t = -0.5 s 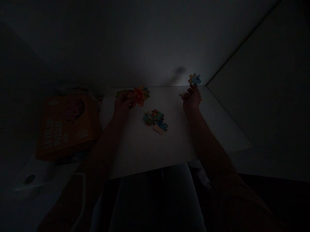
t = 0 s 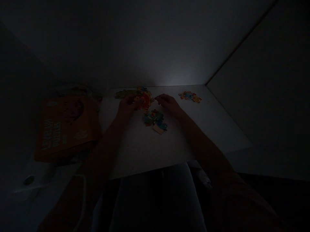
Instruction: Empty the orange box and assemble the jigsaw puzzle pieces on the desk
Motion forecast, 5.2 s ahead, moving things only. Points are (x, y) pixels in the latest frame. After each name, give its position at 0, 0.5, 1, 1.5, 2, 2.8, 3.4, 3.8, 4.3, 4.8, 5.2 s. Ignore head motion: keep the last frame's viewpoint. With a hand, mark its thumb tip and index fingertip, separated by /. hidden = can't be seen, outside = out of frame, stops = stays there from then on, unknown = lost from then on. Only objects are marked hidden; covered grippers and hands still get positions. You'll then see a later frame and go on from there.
red and orange puzzle piece: (145, 101) (160, 87) (189, 94) stops
red and yellow striped puzzle piece: hidden (144, 103) (145, 103) (149, 104) (150, 105) (147, 98) (151, 111) (151, 111) (151, 111) (151, 111) hidden
cream and blue puzzle piece: hidden hidden hidden hidden hidden hidden (142, 89) (142, 89) (146, 90) (150, 90) (150, 101)
left hand: (144, 99)/(138, 97) (141, 97)/(138, 97) (141, 96)/(137, 96) (146, 102)/(142, 98) (148, 105)/(146, 101) (144, 98)/(139, 97) (140, 103)/(139, 100) (138, 105)/(133, 96) (137, 102)/(130, 96) (139, 100)/(135, 95) (149, 105)/(147, 105)
right hand: (156, 97)/(157, 100) (163, 87)/(164, 95) (167, 88)/(167, 93) (148, 101)/(151, 104) (153, 95)/(157, 100) (155, 99)/(155, 102) (156, 97)/(157, 102) (156, 102)/(156, 98) (140, 97)/(141, 90) (149, 90)/(152, 92) (152, 100)/(155, 104)

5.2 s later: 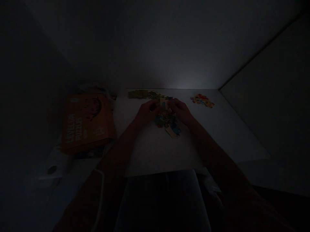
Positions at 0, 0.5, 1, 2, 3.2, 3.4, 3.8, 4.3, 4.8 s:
cream and blue puzzle piece: (165, 103) (168, 105) (163, 119) (163, 119) hidden hidden hidden hidden hidden
olive green puzzle piece: hidden (152, 95) (162, 101) (158, 99) hidden hidden hidden hidden hidden
dark green patterned puzzle piece: hidden hidden hidden hidden hidden (154, 97) (160, 97) (158, 93) (172, 99)
left hand: (163, 107)/(159, 106) (153, 96)/(148, 99) (159, 102)/(154, 104) (158, 99)/(154, 104) (137, 92)/(144, 98) (139, 93)/(145, 97) (144, 95)/(144, 97) (156, 98)/(155, 98) (151, 95)/(147, 99)
right hand: (167, 102)/(168, 106) (172, 100)/(171, 105) (168, 102)/(167, 103) (167, 102)/(165, 102) (150, 96)/(157, 94) (151, 100)/(158, 94) (156, 99)/(164, 92) (154, 96)/(161, 91) (174, 97)/(173, 96)

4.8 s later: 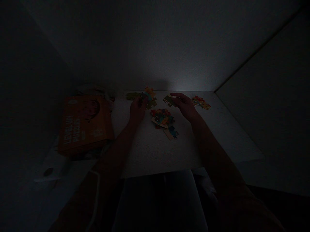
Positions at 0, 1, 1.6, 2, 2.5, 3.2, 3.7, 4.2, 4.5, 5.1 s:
dark green patterned puzzle piece: (169, 101) (165, 117) stops
blue and yellow puzzle piece: (149, 95) (168, 98) (204, 88) (202, 100) hidden hidden hidden hidden hidden hidden
sky blue puzzle piece with green back: (151, 103) (151, 103) (152, 102) (159, 102) (195, 90) (197, 98) (197, 98) hidden hidden hidden
yellow puzzle piece: hidden hidden hidden hidden hidden hidden hidden hidden (151, 98) (166, 97)
left hand: (148, 97)/(145, 101) (149, 97)/(147, 99) (150, 98)/(147, 99) (157, 106)/(154, 102) (147, 101)/(142, 95) (145, 101)/(131, 91) (143, 98)/(140, 92) (139, 86)/(136, 87) (146, 90)/(143, 94) (143, 91)/(141, 95)
right hand: (171, 99)/(170, 98) (171, 98)/(172, 101) (199, 89)/(198, 95) (175, 96)/(174, 100) (189, 89)/(189, 96) (173, 100)/(174, 103) (172, 100)/(173, 102) (172, 101)/(174, 103) (169, 101)/(170, 104) (171, 97)/(170, 104)

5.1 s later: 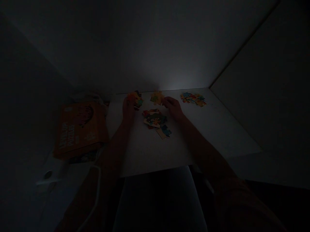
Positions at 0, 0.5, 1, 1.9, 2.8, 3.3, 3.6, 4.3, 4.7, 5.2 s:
yellow puzzle piece: (157, 98) (153, 111) hidden hidden hidden hidden hidden hidden hidden hidden
orange and black puzzle piece: (135, 97) (133, 98) (150, 101) hidden hidden hidden hidden hidden hidden hidden
teal and red puzzle piece: hidden hidden hidden (151, 105) (154, 111) hidden hidden hidden hidden hidden
green picture puzzle piece: hidden hidden hidden hidden (146, 101) (150, 104) (157, 96) hidden hidden hidden
yellow and dark blue puzzle piece: hidden hidden hidden hidden hidden hidden (143, 102) (150, 104) (153, 102) (187, 97)
left hand: (134, 94)/(134, 98) (129, 95)/(131, 99) (147, 101)/(143, 99) (149, 103)/(144, 99) (144, 101)/(141, 98) (149, 104)/(145, 99) (142, 97)/(140, 97) (145, 100)/(142, 98) (140, 96)/(142, 99) (139, 98)/(140, 100)
right hand: (160, 98)/(162, 104) (156, 104)/(161, 110) (152, 106)/(155, 108) (153, 106)/(156, 107) (157, 104)/(161, 107) (152, 107)/(156, 109) (159, 99)/(162, 103) (155, 105)/(157, 107) (155, 105)/(160, 108) (174, 91)/(177, 97)

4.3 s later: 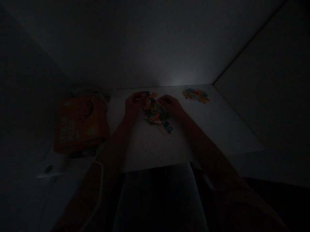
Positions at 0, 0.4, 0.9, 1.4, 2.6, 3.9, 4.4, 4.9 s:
yellow and dark blue puzzle piece: (152, 99) (155, 97) (190, 93) (190, 93) hidden hidden hidden hidden
left hand: (147, 95)/(144, 93) (141, 91)/(143, 94) (141, 93)/(141, 95) (159, 115)/(159, 105) (140, 123)/(128, 113) (134, 116)/(134, 108) (150, 109)/(144, 100) (149, 122)/(137, 109)
right hand: (157, 101)/(159, 102) (157, 100)/(162, 104) (176, 87)/(179, 93) (164, 98)/(166, 100) (156, 137)/(151, 125) (174, 121)/(179, 112) (183, 121)/(188, 113) (182, 121)/(185, 112)

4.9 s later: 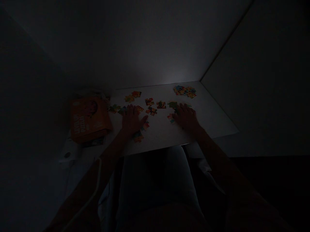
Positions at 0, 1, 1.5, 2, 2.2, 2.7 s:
left hand: (145, 116)/(134, 107) (148, 106)/(140, 98) (148, 128)/(140, 117) (149, 116)/(137, 106) (136, 109)/(122, 105) (134, 104)/(127, 102)
right hand: (173, 114)/(176, 106) (163, 113)/(166, 105) (165, 113)/(168, 104) unknown

